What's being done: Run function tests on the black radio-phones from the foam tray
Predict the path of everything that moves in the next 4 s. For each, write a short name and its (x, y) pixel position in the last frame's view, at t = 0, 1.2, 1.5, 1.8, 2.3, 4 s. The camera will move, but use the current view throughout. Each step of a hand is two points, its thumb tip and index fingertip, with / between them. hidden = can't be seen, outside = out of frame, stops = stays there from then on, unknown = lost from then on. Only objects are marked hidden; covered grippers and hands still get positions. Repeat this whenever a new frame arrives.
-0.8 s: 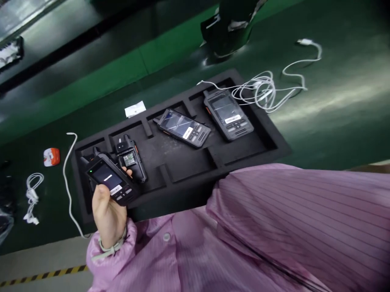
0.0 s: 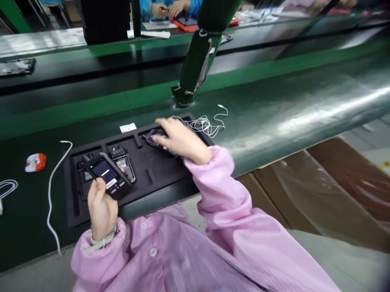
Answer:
black radio-phone with white label: (108, 176) (82, 206) (82, 206) (82, 205) (79, 208) (81, 210)
left hand: (102, 175)/(109, 172) (66, 208)/(82, 198) (69, 209)/(83, 196) (69, 207)/(83, 194) (65, 211)/(81, 194) (67, 211)/(80, 202)
right hand: (154, 133)/(156, 118) (127, 187)/(123, 158) (128, 186)/(128, 158) (142, 187)/(144, 170) (142, 187)/(141, 179) (142, 149)/(139, 143)

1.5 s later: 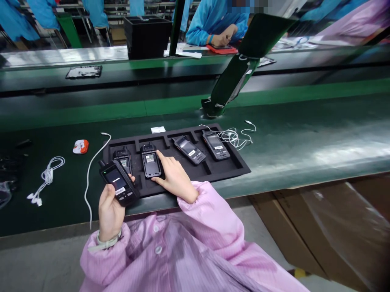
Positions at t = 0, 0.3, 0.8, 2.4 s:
left hand: (112, 181)/(119, 175) (113, 180)/(120, 174) (110, 182)/(119, 173) (105, 185)/(113, 182)
right hand: (153, 177)/(158, 152) (169, 180)/(172, 165) (167, 180)/(167, 174) (171, 147)/(168, 141)

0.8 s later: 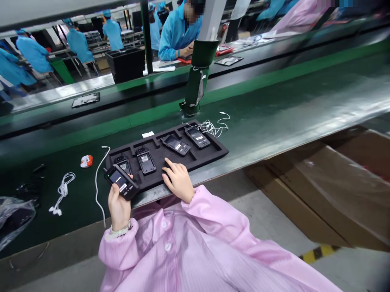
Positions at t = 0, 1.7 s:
left hand: (115, 180)/(122, 174) (113, 186)/(119, 184)
right hand: (163, 174)/(162, 170) (162, 147)/(159, 143)

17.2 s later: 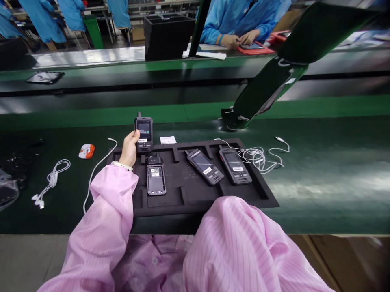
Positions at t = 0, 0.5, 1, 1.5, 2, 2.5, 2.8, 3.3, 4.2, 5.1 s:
black radio-phone with white label: (144, 134) (144, 134) (146, 135) (170, 144) (171, 144) stops
left hand: (142, 128)/(144, 133) (142, 128)/(144, 133) (144, 128)/(147, 133) (167, 137)/(170, 142) (168, 139)/(171, 142) (168, 141)/(174, 140) stops

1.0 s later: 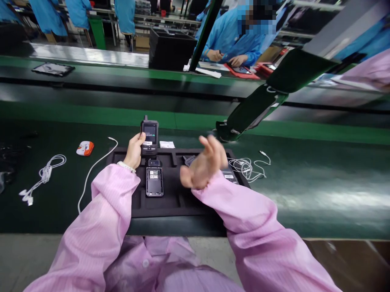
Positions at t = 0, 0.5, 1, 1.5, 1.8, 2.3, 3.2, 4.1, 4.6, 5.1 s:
black radio-phone with white label: (149, 137) (172, 147) (173, 147) stops
left hand: (149, 130)/(150, 135) (171, 140)/(172, 145) (171, 143)/(174, 146) (171, 144)/(176, 144) stops
right hand: (170, 155)/(182, 122) (180, 138)/(166, 138) (174, 149)/(168, 140) (182, 136)/(168, 138) (182, 138)/(170, 136) (181, 135)/(169, 138) (183, 137)/(168, 134) (185, 135)/(166, 136) (184, 136)/(166, 136) (185, 137)/(168, 134)

